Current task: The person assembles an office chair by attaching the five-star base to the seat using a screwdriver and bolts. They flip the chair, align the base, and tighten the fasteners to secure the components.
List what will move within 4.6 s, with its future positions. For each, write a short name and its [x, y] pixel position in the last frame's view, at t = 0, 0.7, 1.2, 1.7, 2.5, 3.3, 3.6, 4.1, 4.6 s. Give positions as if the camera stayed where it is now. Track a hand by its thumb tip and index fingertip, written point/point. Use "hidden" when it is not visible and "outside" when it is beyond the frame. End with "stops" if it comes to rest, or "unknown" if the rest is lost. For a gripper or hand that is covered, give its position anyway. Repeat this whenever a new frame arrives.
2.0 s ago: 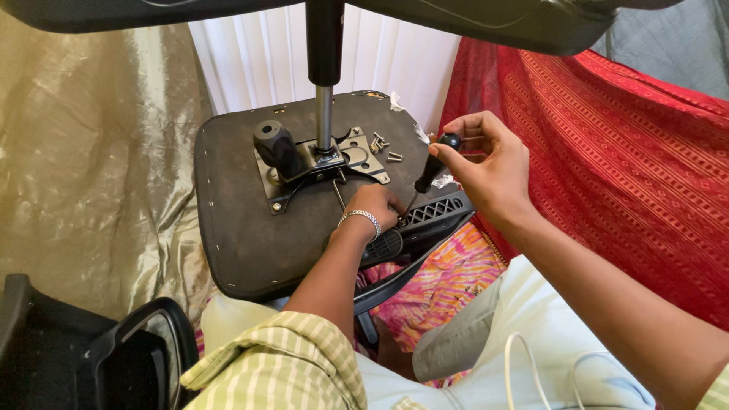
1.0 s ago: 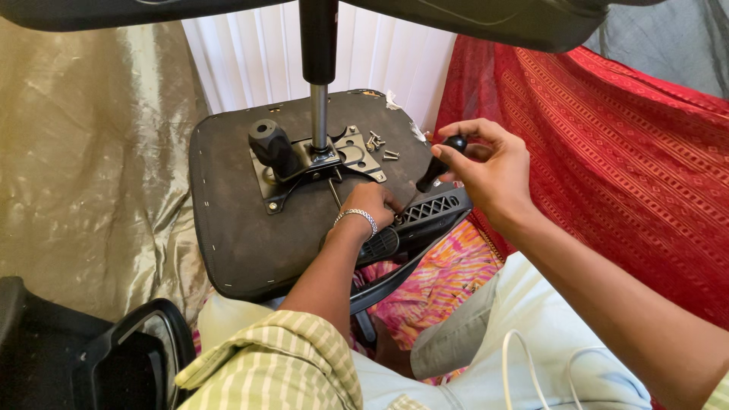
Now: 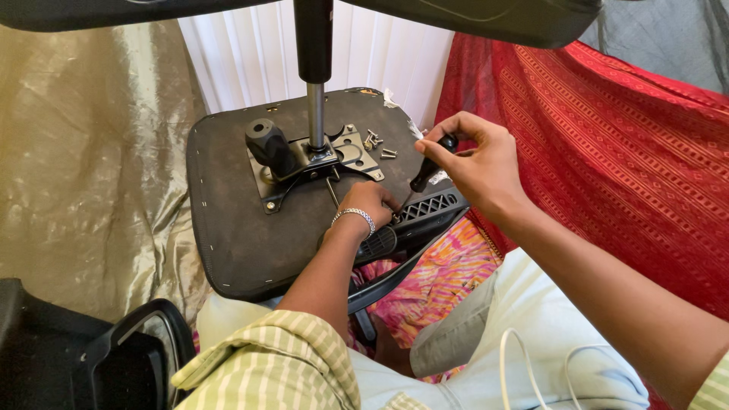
black-handled screwdriver: [425, 174] [454, 173] hidden hidden [488, 250] stops
black plastic armrest: [417, 221] [417, 221] [404, 234] stops
left hand: [384, 214]/[398, 206] [391, 219]/[396, 211] [400, 221]/[392, 213] stops
right hand: [424, 147]/[432, 142] [460, 118]/[468, 101] [425, 227]/[412, 199] stops

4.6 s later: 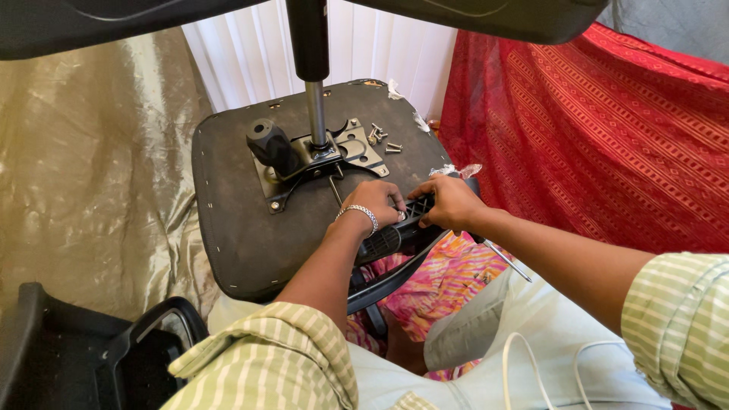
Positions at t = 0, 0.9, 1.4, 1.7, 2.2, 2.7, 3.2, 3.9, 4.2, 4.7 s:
black-handled screwdriver: [489, 245] [486, 245] [485, 245] [485, 244] [485, 245] [483, 247] [481, 244] [468, 208] [495, 211] [543, 218]
five-star wheeled chair base: [308, 2] [308, 2] [308, 2] [308, 2] [308, 2] [308, 2] [308, 2] [307, 18] [318, 6] outside
small silver bolt: [401, 214] [402, 215] [401, 215] [401, 214] [401, 213] [380, 190] [331, 196] hidden hidden hidden
left hand: [402, 218]/[400, 207] [405, 224]/[388, 212] [401, 225]/[387, 208] [403, 222]/[391, 209] [404, 214]/[389, 208] [369, 176]/[375, 188] [322, 181]/[329, 173] [412, 220]/[389, 213] [406, 237]/[390, 226] [390, 233]/[379, 221]
right hand: [423, 226]/[411, 200] [421, 226]/[409, 201] [420, 227]/[409, 201] [421, 227]/[409, 200] [421, 227]/[409, 201] [419, 231]/[404, 205] [420, 231]/[405, 207] [402, 140]/[405, 127] [424, 191]/[390, 169] [441, 226]/[396, 195]

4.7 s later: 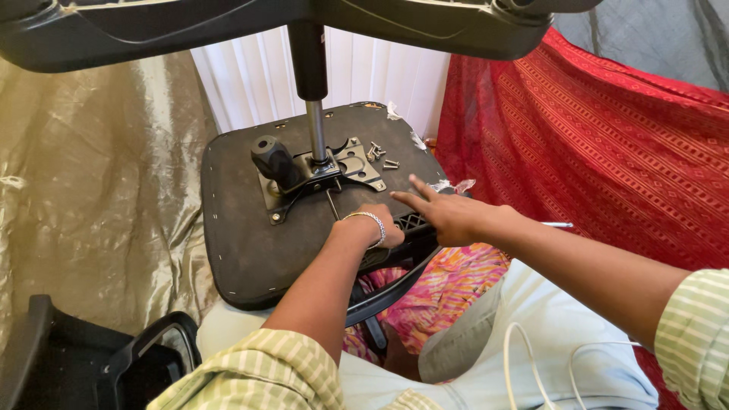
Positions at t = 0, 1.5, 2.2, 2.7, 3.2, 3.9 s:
black-handled screwdriver: [541, 224] [498, 251] [472, 234] [467, 238] [471, 241] hidden
black plastic armrest: [410, 236] [392, 254] [392, 254] [392, 254] [392, 254] [399, 259]
black office chair seat: [319, 203] [344, 182] stops
five-star wheeled chair base: [308, 11] [370, 10] stops
small silver bolt: hidden [372, 208] [388, 197] [402, 188] hidden hidden
left hand: [392, 237]/[382, 225] [377, 192]/[382, 189] [382, 131]/[383, 149] [377, 160]/[382, 166] [394, 200]/[388, 198] [387, 274]/[391, 231]
right hand: [441, 230]/[398, 200] [444, 217]/[423, 221] [417, 194]/[407, 164] [427, 191]/[412, 193] [422, 203]/[400, 189] [421, 275]/[409, 233]

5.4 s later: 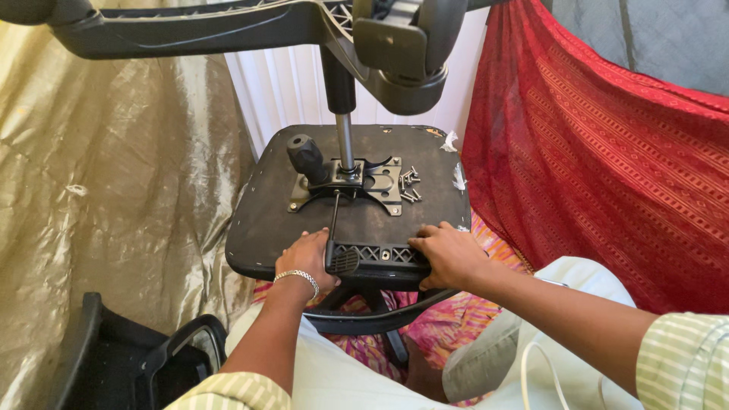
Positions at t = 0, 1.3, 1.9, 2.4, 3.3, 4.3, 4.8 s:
black plastic armrest: [382, 264] [389, 252] [382, 257] [379, 264] [370, 228] [286, 164] [114, 217]
left hand: [336, 284]/[325, 227] [350, 256]/[346, 219] [350, 265]/[338, 241] [344, 273]/[332, 241] [340, 240]/[339, 218] [285, 252]/[278, 227] [205, 314]/[185, 288]
right hand: [426, 287]/[410, 241] [440, 273]/[430, 230] [435, 271]/[427, 237] [433, 281]/[421, 246] [419, 249]/[404, 217] [391, 225]/[359, 190] [311, 231]/[262, 207]

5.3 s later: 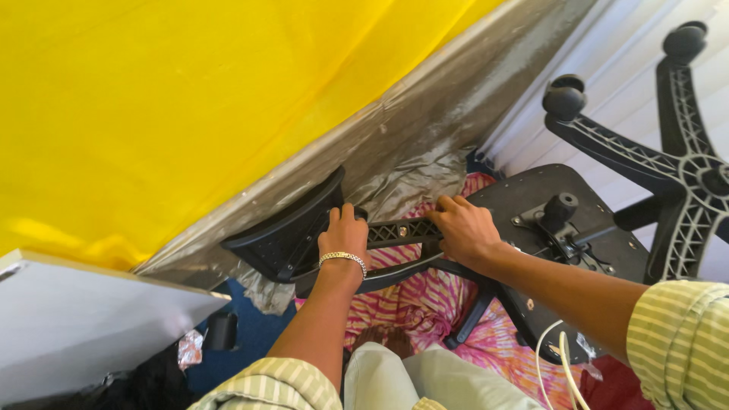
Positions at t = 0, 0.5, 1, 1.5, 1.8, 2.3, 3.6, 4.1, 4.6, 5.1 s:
black-handled screwdriver: hidden hidden hidden hidden hidden hidden [411, 204] [424, 180] [444, 144] [513, 187]
black plastic armrest: [399, 240] [368, 262] [365, 255] [354, 240] [351, 244] [355, 256] [322, 285] [322, 285] hidden hidden
left hand: [360, 255]/[359, 235] [336, 289]/[330, 272] [337, 286]/[329, 269] [342, 267]/[329, 257] [336, 267]/[327, 257] [332, 262]/[322, 252] [419, 212]/[406, 185] [438, 202]/[422, 185] [461, 167]/[443, 155] [520, 194]/[520, 181]
right hand: [446, 245]/[429, 218] [414, 250]/[389, 231] [404, 241]/[381, 220] [378, 229]/[363, 217] [375, 237]/[359, 228] [382, 243]/[366, 242] [396, 180]/[380, 173] [417, 159]/[412, 159] [444, 122]/[432, 122] [544, 149]/[533, 153]

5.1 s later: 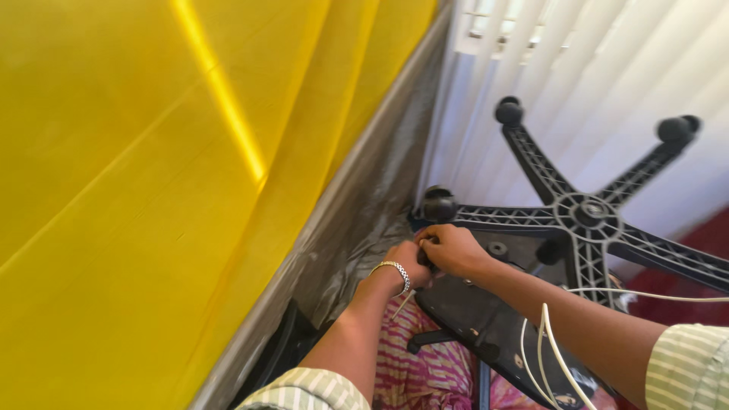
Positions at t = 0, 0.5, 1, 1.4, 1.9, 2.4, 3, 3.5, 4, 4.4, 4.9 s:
black-handled screwdriver: [419, 279] [446, 286] [483, 310] [496, 329] [581, 261] [578, 256] [591, 244] [598, 249] [593, 252] [588, 249] [577, 232]
five-star wheeled chair base: [588, 214] [588, 214] [588, 214] [588, 214] [610, 217] [602, 215] [599, 217] [594, 225] [583, 218] [589, 212] [603, 207]
left hand: [426, 283]/[423, 268] [482, 298]/[478, 289] [498, 323]/[495, 314] [479, 319]/[478, 312] [536, 242]/[531, 194] [506, 257]/[499, 218] [503, 248]/[494, 249] [500, 257]/[491, 259] [482, 251]/[476, 255] [489, 258]/[478, 262] [502, 275]/[492, 284]
right hand: [424, 242]/[420, 244] [487, 317]/[488, 288] [490, 336]/[506, 336] [494, 344]/[505, 340] [565, 271]/[623, 257] [559, 270]/[605, 269] [561, 271]/[577, 264] [556, 274]/[569, 270] [542, 264]/[546, 273] [547, 265]/[551, 265] [553, 263]/[552, 259]

